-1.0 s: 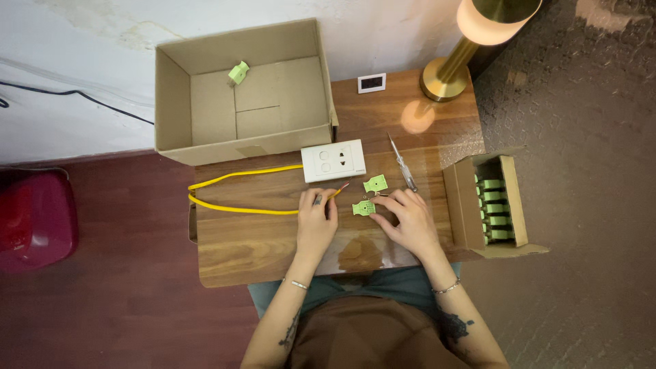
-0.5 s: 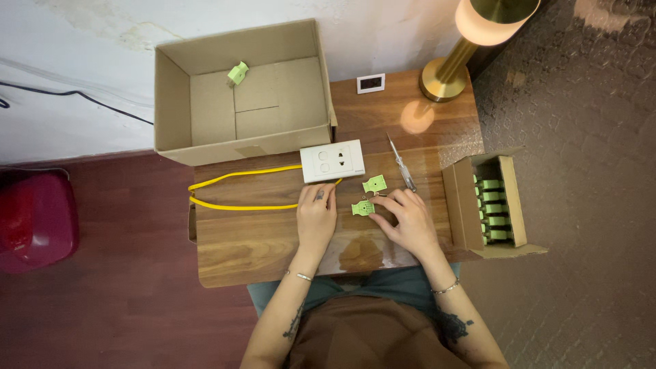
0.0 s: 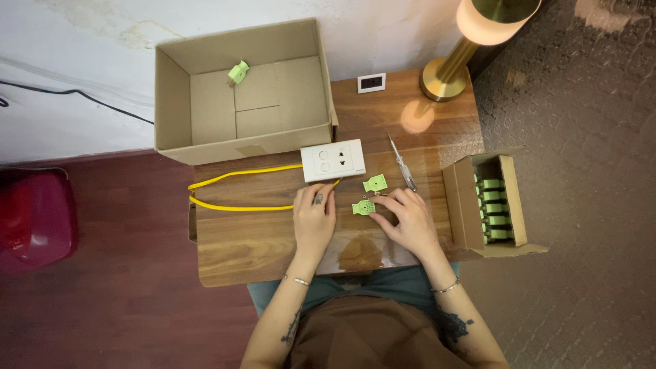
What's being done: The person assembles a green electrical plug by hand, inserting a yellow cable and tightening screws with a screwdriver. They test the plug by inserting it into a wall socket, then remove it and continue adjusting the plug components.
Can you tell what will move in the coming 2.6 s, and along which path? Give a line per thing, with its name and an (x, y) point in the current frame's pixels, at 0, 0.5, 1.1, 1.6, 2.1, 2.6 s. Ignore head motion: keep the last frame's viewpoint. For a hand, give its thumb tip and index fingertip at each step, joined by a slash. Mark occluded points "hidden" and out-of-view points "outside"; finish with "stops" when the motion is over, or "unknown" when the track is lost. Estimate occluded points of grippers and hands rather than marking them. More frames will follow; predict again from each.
left hand: (329, 192)/(333, 189) (364, 218)/(361, 202) stops
right hand: (372, 215)/(372, 202) (373, 215)/(372, 203) (385, 204)/(385, 201) (382, 205)/(382, 204) (378, 208)/(377, 208) (388, 197)/(387, 195)

